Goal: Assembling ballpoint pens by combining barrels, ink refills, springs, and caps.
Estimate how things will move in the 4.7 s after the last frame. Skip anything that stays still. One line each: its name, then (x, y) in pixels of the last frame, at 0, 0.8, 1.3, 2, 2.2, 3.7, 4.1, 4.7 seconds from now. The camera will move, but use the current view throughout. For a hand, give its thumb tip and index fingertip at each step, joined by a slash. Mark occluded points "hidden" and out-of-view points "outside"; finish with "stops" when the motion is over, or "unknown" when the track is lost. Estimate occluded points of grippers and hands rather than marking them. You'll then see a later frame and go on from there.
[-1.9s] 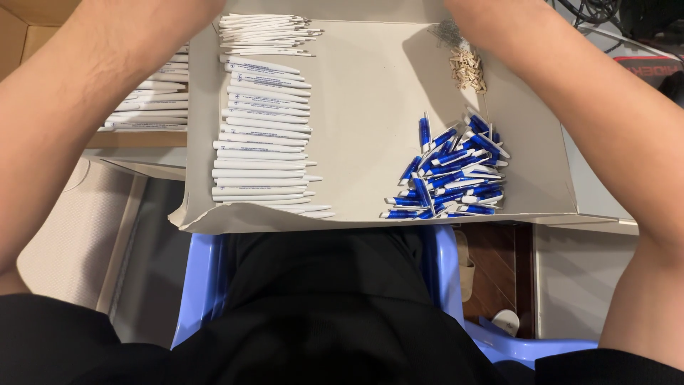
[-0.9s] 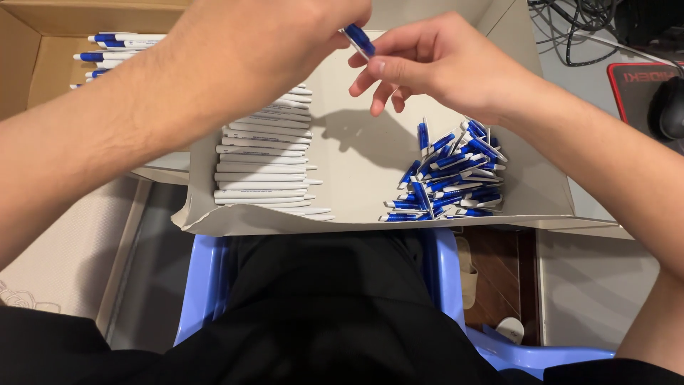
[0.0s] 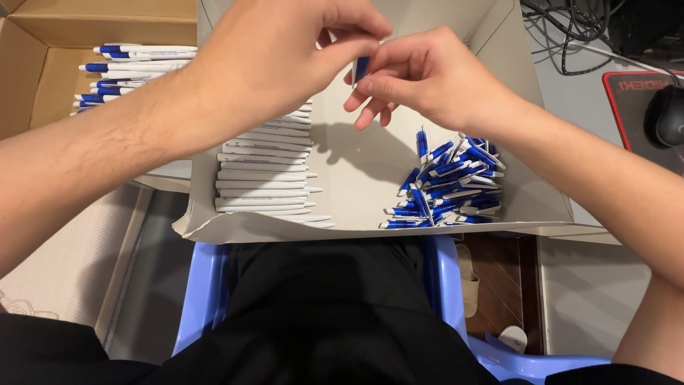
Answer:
blue pen cap with white clip: (360, 68) (431, 138) hidden hidden hidden hidden hidden hidden
blue pen cap with white clip: hidden hidden hidden hidden hidden hidden (319, 101) (334, 127)
white printed pen barrel: hidden hidden hidden hidden hidden hidden (379, 80) (389, 123)
left hand: (365, 44)/(376, 71) (407, 130)/(427, 138) (432, 144)/(440, 158) outside/(142, 1) (115, 57)/(115, 52) unknown
right hand: (358, 85)/(360, 95) (475, 60)/(481, 74) (457, 59)/(475, 72) (449, 70)/(479, 85) (435, 86)/(456, 93) (418, 94)/(413, 65) (395, 102)/(396, 105) (391, 125)/(381, 122)

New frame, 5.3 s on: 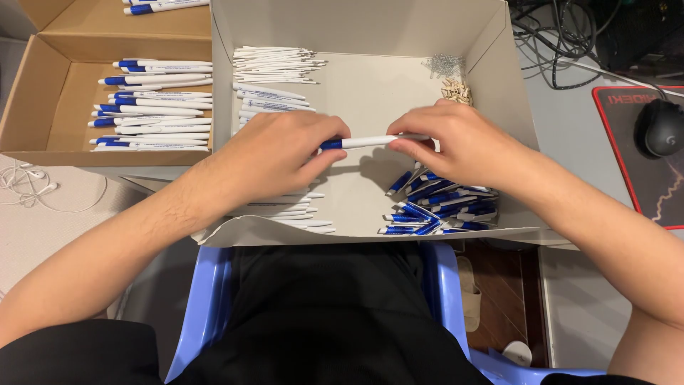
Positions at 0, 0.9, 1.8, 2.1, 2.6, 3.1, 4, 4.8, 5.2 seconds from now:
blue pen cap with white clip: (330, 144) (335, 151) (336, 149) (334, 152) (333, 152) (333, 153) stops
white printed pen barrel: (386, 140) (388, 145) (389, 146) (387, 148) (386, 149) (386, 150) (387, 153) stops
left hand: (339, 156)/(339, 145) (332, 162)/(335, 149) (343, 164)/(340, 148) (336, 161)/(336, 152) (332, 159)/(335, 156) stops
right hand: (393, 142)/(386, 142) (401, 143)/(402, 158) (395, 144)/(408, 161) (393, 145)/(405, 162) (392, 144)/(400, 160) (390, 147)/(394, 158) (393, 152)/(395, 158) (391, 154)/(393, 163) (392, 161)/(393, 159)

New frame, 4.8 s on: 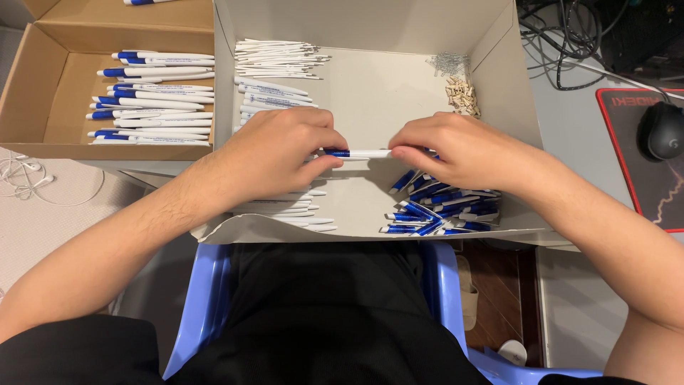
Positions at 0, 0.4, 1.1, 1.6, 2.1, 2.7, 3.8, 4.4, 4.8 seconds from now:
blue pen cap with white clip: (337, 154) (336, 155) (338, 156) (339, 156) (339, 156) (340, 158) (342, 156) (347, 148) (324, 131)
white printed pen barrel: (391, 154) (392, 155) (394, 155) (394, 155) (394, 155) (394, 156) (394, 151) (399, 139) (397, 138)
left hand: (334, 161)/(337, 156) (334, 162)/(337, 156) (335, 163)/(338, 157) (336, 163)/(339, 157) (337, 163)/(339, 157) (337, 164)/(339, 159) (340, 164)/(342, 160) (336, 151)/(338, 161) (313, 140)/(326, 148)
right hand: (395, 151)/(396, 160) (396, 158)/(396, 157) (398, 157)/(400, 160) (400, 159)/(399, 162) (399, 156)/(402, 162) (398, 160)/(400, 160) (396, 150)/(397, 158) (404, 142)/(397, 141) (402, 143)/(394, 138)

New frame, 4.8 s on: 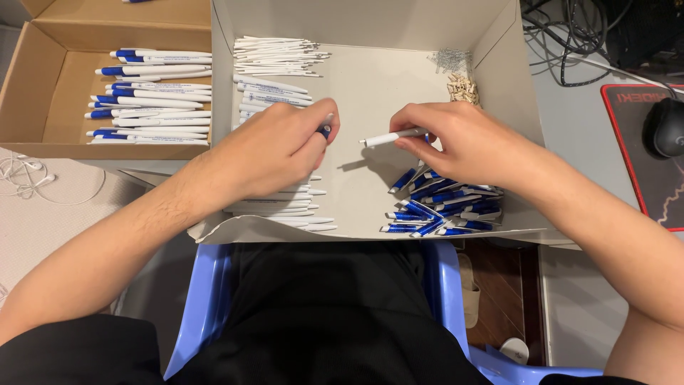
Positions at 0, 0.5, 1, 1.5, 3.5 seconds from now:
blue pen cap with white clip: (324, 128) (323, 120) (320, 121) (253, 103) hidden
white printed pen barrel: (398, 136) (391, 140) (393, 141) (418, 122) hidden
thin white ink refill: (362, 142) (356, 150) (353, 149) (338, 127) (293, 82)
left hand: (313, 137)/(326, 146) (351, 157)/(331, 143) (337, 149)/(323, 144) (293, 124)/(265, 122) unknown
right hand: (403, 140)/(395, 135) (394, 147)/(389, 140) (395, 147)/(389, 143) (423, 126)/(417, 124) (350, 62)/(338, 86)

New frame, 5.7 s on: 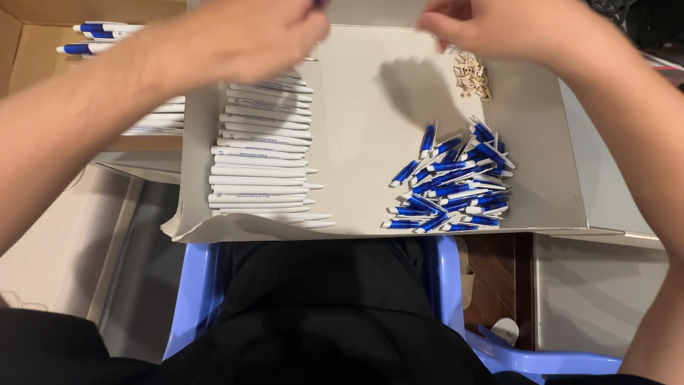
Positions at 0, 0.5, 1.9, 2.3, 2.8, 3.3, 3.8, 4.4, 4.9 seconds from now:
blue pen cap with white clip: (320, 3) (375, 72) (376, 58) (378, 74) (449, 127) hidden hidden hidden hidden
white ballpoint pen with blue cap: hidden hidden hidden hidden hidden hidden hidden (122, 89) (222, 103)
left hand: (317, 16)/(292, 37) (359, 84)/(360, 64) (360, 52)/(369, 51) (359, 83)/(369, 68) (426, 118)/(429, 122) (446, 136)/(435, 120) (163, 36)/(175, 31) (118, 86)/(121, 88) (210, 40)/(204, 29)

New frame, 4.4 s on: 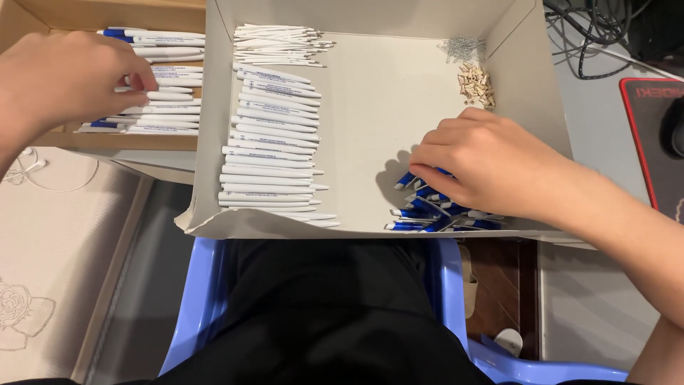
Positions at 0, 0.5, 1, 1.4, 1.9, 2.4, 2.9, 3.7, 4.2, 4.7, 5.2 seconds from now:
white ballpoint pen with blue cap: (144, 96) (240, 112) (373, 133) (361, 138) (359, 144) (359, 142) (360, 150) (365, 148) stops
left hand: (141, 94)/(143, 95) (234, 54)/(230, 43) (346, 152)/(350, 125) (329, 147)/(337, 133) (324, 156)/(330, 145) (325, 155)/(329, 149) (324, 166)/(320, 147) (328, 162)/(331, 157) (324, 157)/(325, 154) stops
right hand: (414, 169)/(427, 171) (411, 130)/(401, 94) (394, 146)/(385, 136) (398, 138)/(390, 143) (395, 144)/(396, 155) (393, 144)/(395, 151) (417, 151)/(404, 164) (390, 151)/(398, 160) (392, 154)/(394, 154) stops

